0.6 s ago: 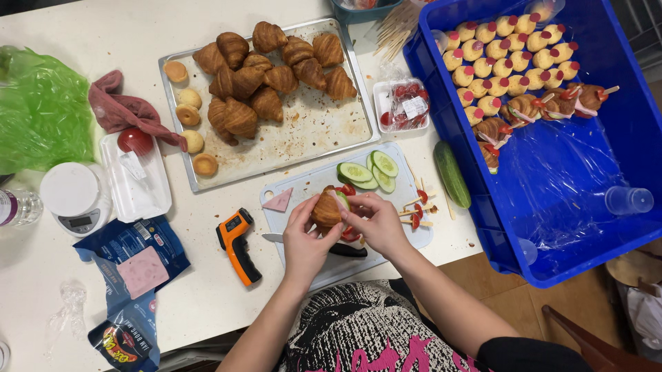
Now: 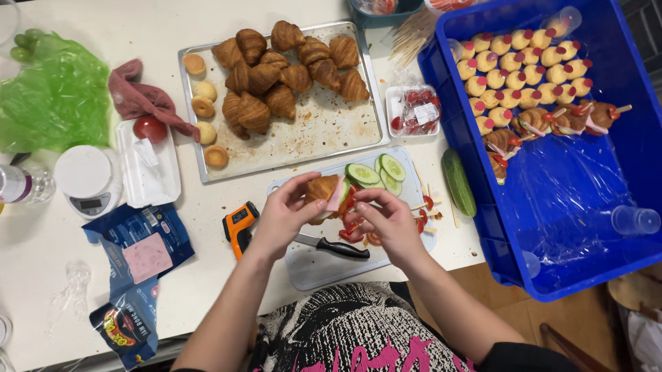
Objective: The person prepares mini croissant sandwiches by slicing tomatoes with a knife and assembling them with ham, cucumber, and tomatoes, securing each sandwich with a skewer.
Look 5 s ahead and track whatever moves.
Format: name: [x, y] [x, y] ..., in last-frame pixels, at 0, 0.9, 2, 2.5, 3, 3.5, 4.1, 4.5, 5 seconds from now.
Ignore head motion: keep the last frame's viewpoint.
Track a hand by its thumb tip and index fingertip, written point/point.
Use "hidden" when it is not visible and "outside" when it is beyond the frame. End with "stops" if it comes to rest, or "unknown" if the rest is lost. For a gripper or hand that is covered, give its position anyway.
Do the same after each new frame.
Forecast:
croissant sandwich with ham and cucumber: [328, 195] [342, 215] [360, 217] [366, 220] [387, 230] [386, 229] [381, 227] stops
wooden skewer with cherry tomato: [423, 216] [423, 216] [423, 216] [428, 215] [464, 232] [459, 234] [443, 231] [441, 231] [446, 230]
left hand: [322, 202]/[317, 176] [335, 243]/[342, 194] [341, 209]/[368, 202] [347, 208]/[372, 206] [357, 214]/[391, 211] [363, 212]/[391, 212] [361, 205]/[385, 209] [359, 207]/[380, 213] [356, 206]/[384, 214]
right hand: [360, 207]/[354, 200] [343, 241]/[353, 203] [435, 213]/[433, 202] [434, 217]/[437, 213] [479, 228]/[475, 226] [474, 227]/[468, 225] [456, 224]/[451, 222] [451, 224]/[445, 222] [458, 223]/[453, 221]

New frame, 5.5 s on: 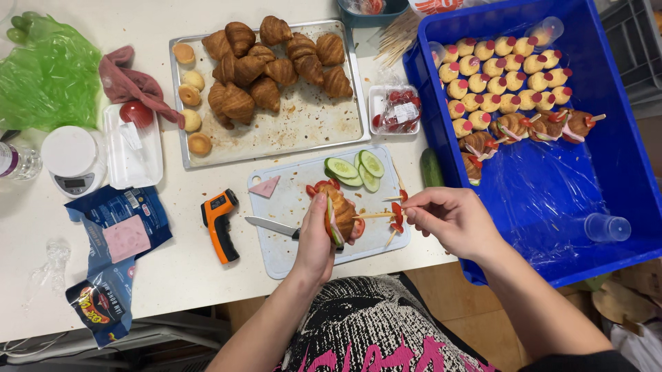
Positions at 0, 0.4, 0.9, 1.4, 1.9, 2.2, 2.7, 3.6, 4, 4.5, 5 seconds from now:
croissant sandwich with ham and cucumber: [338, 216] [333, 211] [332, 208] [333, 208] [338, 210] [346, 212] [346, 217] [388, 223] [389, 232] [397, 233] [465, 213]
wooden skewer with cherry tomato: [392, 214] [386, 210] [387, 209] [381, 213] [383, 215] [374, 218] [373, 217] [416, 229] [419, 242] [429, 241] [496, 208]
left hand: [320, 193]/[345, 202] [314, 193]/[334, 186] [312, 187]/[330, 181] [317, 193]/[332, 183] [319, 192]/[339, 187] [330, 194]/[349, 199] [314, 191]/[360, 200] [368, 219]/[392, 194] [365, 219]/[397, 212] [373, 222]/[402, 213] [447, 207]/[465, 187]
right hand: [408, 212]/[404, 211] [402, 210]/[400, 209] [406, 212]/[402, 207] [400, 216]/[393, 212] [399, 216]/[395, 214] [386, 220]/[381, 216] [387, 216]/[380, 216] [430, 231]/[424, 225] [420, 255]/[420, 234] [430, 258]/[432, 236] [470, 245]/[472, 196]

